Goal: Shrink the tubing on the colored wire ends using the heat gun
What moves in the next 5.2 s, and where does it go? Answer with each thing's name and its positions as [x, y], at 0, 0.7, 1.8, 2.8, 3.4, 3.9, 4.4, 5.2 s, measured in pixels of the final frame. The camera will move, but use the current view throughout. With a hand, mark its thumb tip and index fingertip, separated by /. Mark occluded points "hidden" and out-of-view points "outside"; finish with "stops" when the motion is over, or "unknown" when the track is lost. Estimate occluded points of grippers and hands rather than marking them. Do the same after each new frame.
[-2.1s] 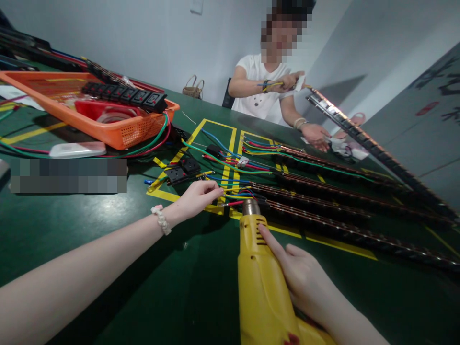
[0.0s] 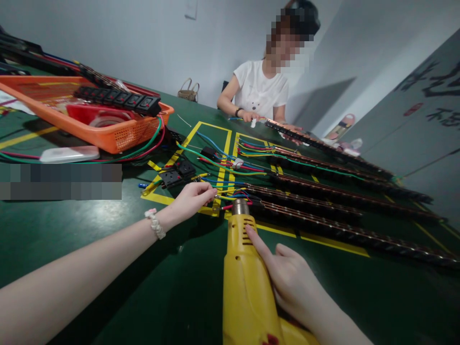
yellow heat gun: [247, 287] [221, 277] [256, 284] [230, 299] [223, 311] [224, 306] [232, 294] [235, 290]
left hand: [217, 191]/[209, 202] [218, 190]/[207, 201] [218, 191]/[208, 202] [220, 162]/[219, 171] unknown
right hand: [270, 267]/[250, 228] [256, 260]/[234, 222] [281, 269]/[271, 270] [255, 272]/[250, 272] [254, 274]/[249, 275] [253, 270]/[249, 271] [263, 273]/[257, 276] [263, 268]/[260, 271]

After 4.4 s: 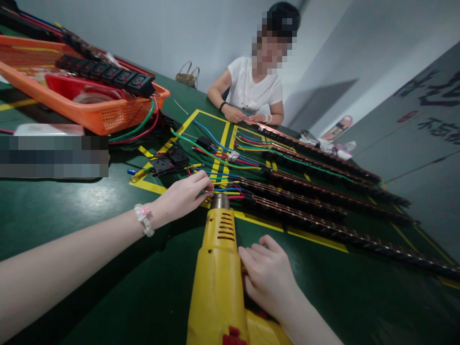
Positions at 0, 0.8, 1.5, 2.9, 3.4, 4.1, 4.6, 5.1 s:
yellow heat gun: [218, 282] [221, 278] [244, 274] [223, 269] [239, 269] [220, 270] [207, 268] [226, 266]
left hand: [210, 193]/[211, 191] [213, 187]/[201, 196] [211, 181]/[202, 191] stops
right hand: [249, 263]/[243, 265] [250, 259]/[247, 261] [271, 258]/[261, 259] [250, 251]/[247, 254] [268, 250]/[257, 218] [246, 254]/[230, 216] [237, 253]/[218, 211] [254, 252]/[238, 214]

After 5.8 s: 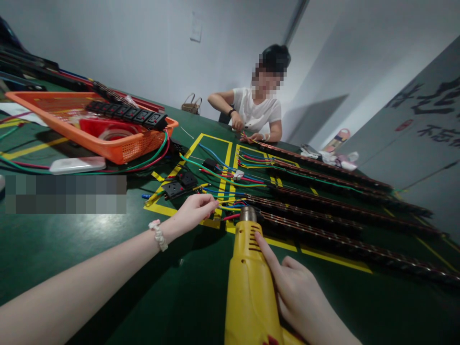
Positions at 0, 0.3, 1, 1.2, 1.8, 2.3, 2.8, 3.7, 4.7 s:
yellow heat gun: [251, 288] [250, 289] [219, 293] [222, 294] [254, 297] [256, 297] [254, 293] [254, 293] [235, 297]
right hand: [278, 276]/[260, 234] [274, 276]/[259, 233] [249, 278]/[228, 232] [252, 280]/[232, 234] [279, 282]/[264, 240] [282, 280]/[267, 240] [281, 280]/[266, 238] [286, 269]/[261, 238] [261, 274]/[241, 241]

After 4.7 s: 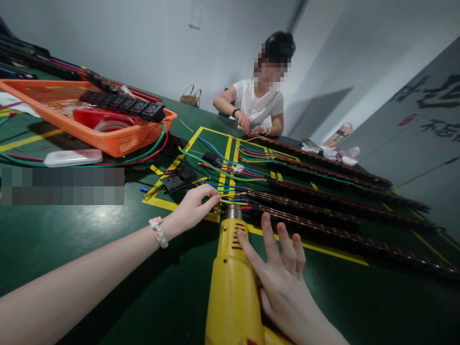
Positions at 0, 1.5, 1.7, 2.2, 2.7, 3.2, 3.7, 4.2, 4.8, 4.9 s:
yellow heat gun: [234, 288] [249, 288] [248, 288] [246, 286] [240, 287] [226, 284] [244, 284] [245, 286] [229, 290] [228, 290]
left hand: [220, 196]/[217, 203] [220, 198]/[215, 205] [220, 198]/[215, 205] [221, 203]/[217, 204] [219, 206]/[221, 204] [218, 201]/[215, 198] [219, 202]/[217, 201] [218, 207]/[221, 205] stops
right hand: [260, 266]/[241, 234] [272, 264]/[253, 245] [271, 266]/[254, 247] [271, 261]/[250, 242] [264, 261]/[243, 241] [250, 258]/[230, 238] [270, 262]/[246, 240] [271, 263]/[247, 240] [250, 263]/[229, 242] [253, 264]/[230, 240]

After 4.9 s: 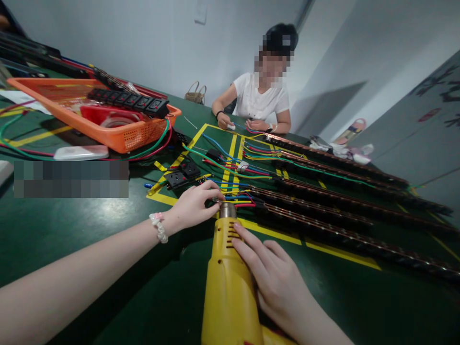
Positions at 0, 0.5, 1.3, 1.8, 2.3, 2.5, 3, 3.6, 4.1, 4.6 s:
yellow heat gun: [230, 288] [233, 286] [244, 282] [259, 283] [261, 281] [259, 283] [244, 286] [225, 282] [251, 279] [258, 280]
left hand: [220, 204]/[224, 201] [223, 199]/[224, 203] [222, 194]/[214, 206] [222, 195]/[214, 207] [222, 194]/[215, 207] [222, 195]/[215, 207] [223, 196]/[216, 205] [225, 196]/[219, 203] [224, 198]/[217, 204] [224, 202]/[218, 204]
right hand: [256, 263]/[233, 238] [261, 263]/[235, 237] [274, 265]/[248, 238] [288, 270]/[263, 237] [286, 268]/[267, 236] [285, 268]/[266, 237] [273, 266]/[249, 233] [247, 258]/[229, 230] [267, 255]/[250, 232] [275, 260]/[259, 234]

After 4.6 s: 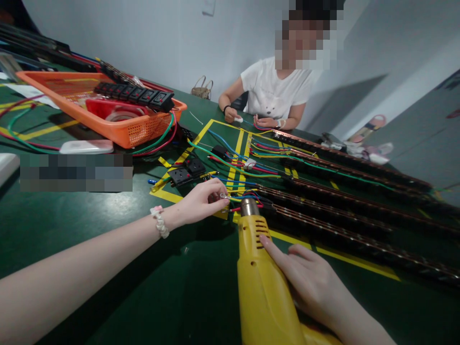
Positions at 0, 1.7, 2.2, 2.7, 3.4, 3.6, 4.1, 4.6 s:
yellow heat gun: [264, 287] [271, 291] [273, 292] [276, 291] [277, 295] [278, 294] [276, 293] [275, 298]
right hand: [283, 265]/[266, 238] [293, 274]/[274, 260] [284, 254]/[279, 285] [287, 249]/[286, 287] [285, 247]/[284, 283] [288, 249]/[284, 283] [290, 248]/[287, 284] [292, 251]/[288, 288]

